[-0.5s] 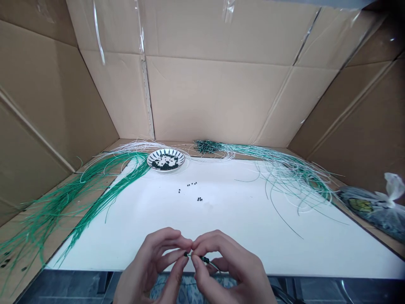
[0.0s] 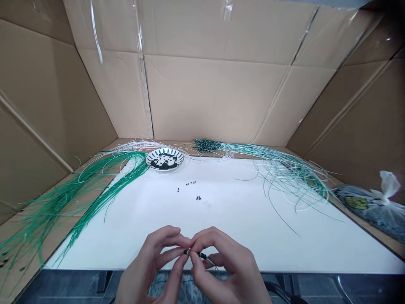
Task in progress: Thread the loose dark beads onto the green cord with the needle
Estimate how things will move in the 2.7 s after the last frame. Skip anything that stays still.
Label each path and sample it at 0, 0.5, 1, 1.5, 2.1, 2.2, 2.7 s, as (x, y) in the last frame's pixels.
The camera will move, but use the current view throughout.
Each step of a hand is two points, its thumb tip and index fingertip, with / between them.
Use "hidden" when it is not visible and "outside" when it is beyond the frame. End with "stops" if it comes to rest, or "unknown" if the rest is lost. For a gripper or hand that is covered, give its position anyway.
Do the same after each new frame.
green cord with needle and threaded beads: (202, 256) (200, 256) (204, 252) (222, 251) (240, 232) (240, 233) (240, 227)
right hand: (197, 257)/(191, 261) (189, 259)/(191, 263) (192, 255)/(187, 255) (210, 247)/(209, 252) (228, 225)/(229, 233) (228, 227)/(229, 233) (230, 219)/(224, 227)

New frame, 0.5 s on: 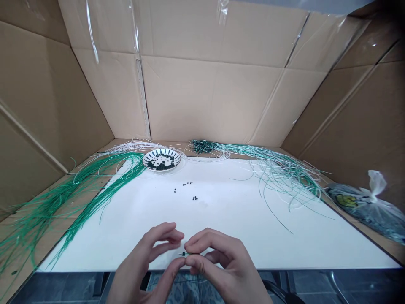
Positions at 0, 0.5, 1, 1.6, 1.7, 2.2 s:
green cord with needle and threaded beads: (195, 255) (200, 251) (217, 249) (235, 231) (235, 232) (235, 226)
left hand: (175, 252)/(178, 229) (180, 254)/(191, 262) unknown
right hand: (184, 258)/(186, 262) (188, 254)/(183, 254) (206, 246)/(204, 251) (224, 224)/(225, 232) (224, 226)/(225, 232) (225, 218)/(220, 226)

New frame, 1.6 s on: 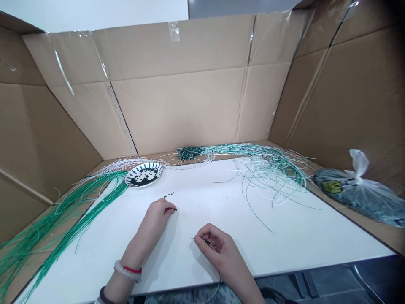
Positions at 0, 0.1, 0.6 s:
left hand: (178, 207)/(177, 210) (179, 207)/(176, 211) (176, 218)/(174, 223)
right hand: (193, 237)/(197, 244) (193, 238)/(196, 244) (191, 230)/(190, 239)

